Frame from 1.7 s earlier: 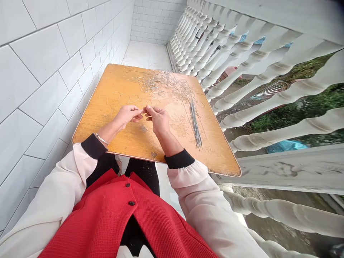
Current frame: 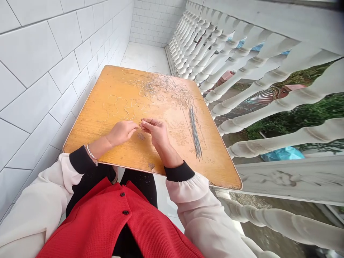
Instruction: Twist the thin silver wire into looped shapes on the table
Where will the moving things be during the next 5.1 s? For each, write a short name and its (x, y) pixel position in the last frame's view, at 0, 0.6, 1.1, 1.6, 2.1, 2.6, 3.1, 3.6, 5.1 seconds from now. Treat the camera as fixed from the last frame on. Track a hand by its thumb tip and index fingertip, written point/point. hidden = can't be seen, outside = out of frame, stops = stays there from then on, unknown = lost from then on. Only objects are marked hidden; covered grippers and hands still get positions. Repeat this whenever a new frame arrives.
thin silver wire: (140, 126) (136, 123) (135, 131) (137, 122) (134, 123) (133, 122) (133, 120) (131, 125) (138, 129)
left hand: (135, 129)/(137, 131) (132, 131)/(133, 137) (130, 131)/(130, 134) (137, 119)/(134, 122) (133, 117)/(132, 120) (131, 116)/(131, 118) (131, 116)/(130, 122) (130, 118)/(129, 123) (135, 134)/(135, 136)
right hand: (140, 121)/(141, 122) (137, 124)/(139, 127) (138, 122)/(140, 125) (140, 124)/(138, 127) (133, 125)/(135, 126) (131, 127)/(133, 126) (134, 125)/(135, 124) (133, 130)/(130, 129) (145, 123)/(139, 123)

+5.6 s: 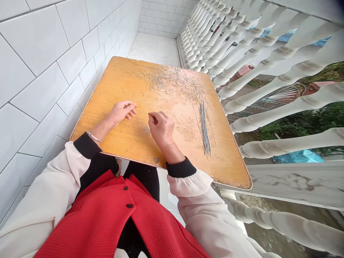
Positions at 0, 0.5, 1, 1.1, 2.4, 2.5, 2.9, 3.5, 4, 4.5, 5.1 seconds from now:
thin silver wire: (142, 111) (139, 113) (148, 109) (149, 109) (148, 119) (148, 117) (149, 114) (155, 118) (151, 119) (149, 121) (149, 110)
left hand: (136, 105)/(137, 110) (135, 105)/(135, 107) (143, 111)/(145, 110) (143, 111)/(146, 110) (147, 109)/(147, 109) (146, 107)/(146, 108) (147, 109)/(146, 110) (149, 121)/(148, 122) (147, 121)/(148, 124) (144, 123)/(146, 127) (144, 111)/(143, 113)
right hand: (152, 116)/(146, 116) (142, 121)/(139, 121) (153, 107)/(149, 110) (154, 107)/(150, 110) (155, 106)/(150, 111) (155, 105)/(151, 110) (154, 106)/(151, 110) (166, 101)/(161, 106) (154, 110)/(154, 111) (149, 112)/(150, 114) (153, 108)/(152, 112)

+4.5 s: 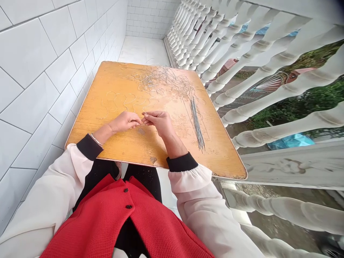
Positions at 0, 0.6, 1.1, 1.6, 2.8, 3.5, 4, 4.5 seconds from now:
thin silver wire: (142, 122) (141, 111) (144, 123) (152, 113) (170, 107) (161, 109) (163, 108) (158, 110)
left hand: (138, 125)/(140, 128) (137, 113)/(136, 115) (140, 126)/(139, 129) (137, 117)/(136, 121) (148, 126)/(149, 129) (150, 133)/(152, 130) (157, 123)/(152, 122) (153, 119)/(151, 121)
right hand: (141, 114)/(142, 115) (144, 110)/(145, 113) (145, 111)/(145, 114) (166, 114)/(164, 119) (180, 107)/(174, 107) (167, 112)/(163, 110) (173, 105)/(168, 105) (163, 107)/(159, 108)

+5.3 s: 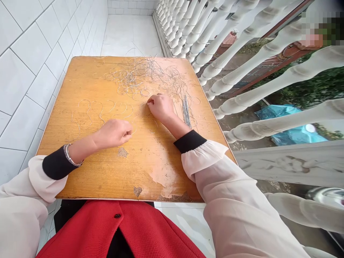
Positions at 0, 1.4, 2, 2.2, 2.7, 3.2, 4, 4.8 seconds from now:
thin silver wire: (140, 115) (145, 126) (141, 121) (138, 122) (136, 111) (137, 110) (139, 114) (138, 115)
left hand: (128, 134)/(126, 138) (137, 133)/(141, 133) (134, 126)/(136, 129) (136, 125)/(136, 127) (136, 107)/(133, 112) (135, 107)/(133, 114) (137, 114)/(135, 120) (137, 114)/(134, 118)
right hand: (151, 103)/(147, 105) (142, 104)/(141, 112) (140, 108)/(139, 113) (137, 113)/(138, 116) (140, 115)/(135, 120) (142, 114)/(138, 119) (141, 113)/(138, 119) (139, 115)/(137, 121)

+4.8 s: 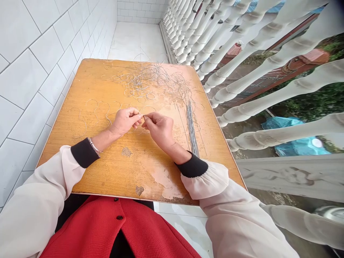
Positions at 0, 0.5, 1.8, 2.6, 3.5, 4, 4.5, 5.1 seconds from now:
thin silver wire: (143, 117) (142, 118) (142, 122) (139, 121) (137, 119) (141, 126) (147, 126) (147, 123)
left hand: (142, 116)/(140, 119) (141, 113)/(140, 117) (145, 116)/(140, 122) (139, 99)/(135, 108) (140, 103)/(139, 109) (140, 103)/(138, 110) (142, 132)/(147, 135) (141, 127)/(145, 129)
right hand: (145, 117)/(142, 122) (141, 114)/(141, 122) (141, 116)/(140, 117) (138, 121)/(137, 120) (132, 125)/(133, 127) (143, 115)/(141, 118) (142, 114)/(143, 121) (145, 113)/(145, 118)

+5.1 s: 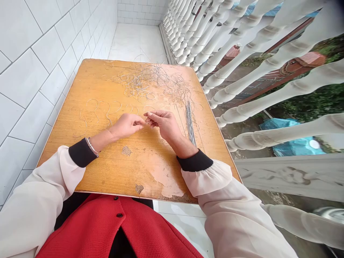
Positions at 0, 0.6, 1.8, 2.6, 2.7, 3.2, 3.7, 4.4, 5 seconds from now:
thin silver wire: (147, 123) (147, 125) (145, 117) (143, 119) (143, 119) (141, 119) (146, 114) (140, 118) (142, 113)
left hand: (141, 127)/(145, 129) (143, 131)/(144, 134) (130, 117)/(134, 117) (133, 123)/(130, 123) (132, 122)/(129, 123) (129, 121)/(126, 122) (131, 115)/(129, 117) unknown
right hand: (145, 113)/(145, 118) (145, 112)/(147, 118) (158, 115)/(151, 114) (149, 119)/(146, 122) (149, 119)/(146, 122) (147, 119)/(143, 122) (156, 112)/(150, 114) (146, 120)/(142, 121) (142, 114)/(144, 121)

